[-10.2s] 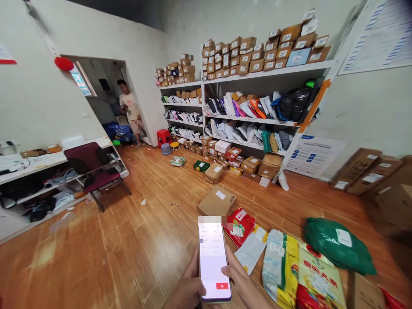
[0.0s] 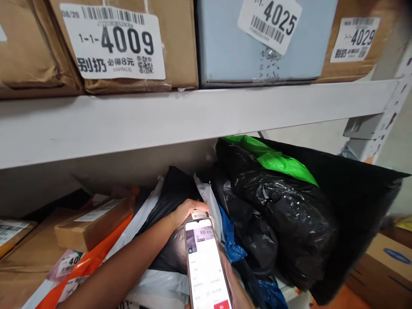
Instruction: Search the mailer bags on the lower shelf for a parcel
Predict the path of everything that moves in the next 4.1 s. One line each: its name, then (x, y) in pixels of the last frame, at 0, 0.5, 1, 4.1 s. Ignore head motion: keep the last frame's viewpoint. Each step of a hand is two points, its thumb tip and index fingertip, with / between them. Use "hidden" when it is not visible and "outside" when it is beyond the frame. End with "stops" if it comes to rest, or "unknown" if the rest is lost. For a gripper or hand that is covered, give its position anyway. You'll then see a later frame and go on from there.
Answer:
smartphone: (207, 270) (210, 268) (209, 268) (236, 263)
flat black mailer bag: (169, 219) (170, 219) (170, 218) (164, 211)
white mailer bag: (211, 206) (211, 206) (211, 206) (196, 244)
left hand: (198, 206)/(213, 216) (199, 208)/(214, 215) (199, 207)/(213, 214) (195, 202)/(200, 192)
right hand: (206, 292)/(212, 246) (216, 286)/(218, 249) (234, 271)/(216, 250) (229, 271)/(228, 250)

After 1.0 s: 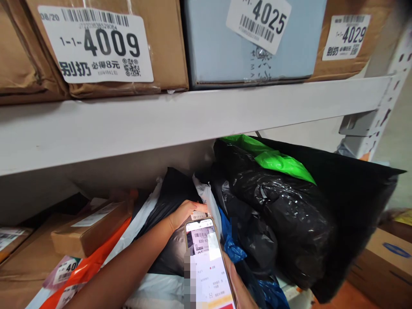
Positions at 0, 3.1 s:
smartphone: (209, 270) (236, 264)
flat black mailer bag: (169, 221) (163, 213)
white mailer bag: (210, 206) (195, 244)
left hand: (198, 209)/(212, 215) (194, 203)/(199, 193)
right hand: (234, 273)/(216, 251) (229, 272)/(228, 252)

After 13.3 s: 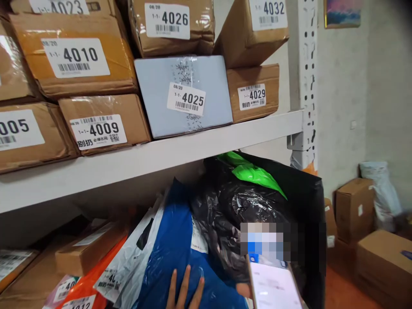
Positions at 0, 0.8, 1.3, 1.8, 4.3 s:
smartphone: hidden hidden (279, 251) (261, 244) (244, 276)
blue mailer bag: (177, 253) (185, 274) stops
left hand: (194, 295)/(210, 281) (210, 212)/(206, 205) (193, 222)/(195, 226) (237, 259)/(232, 246) unknown

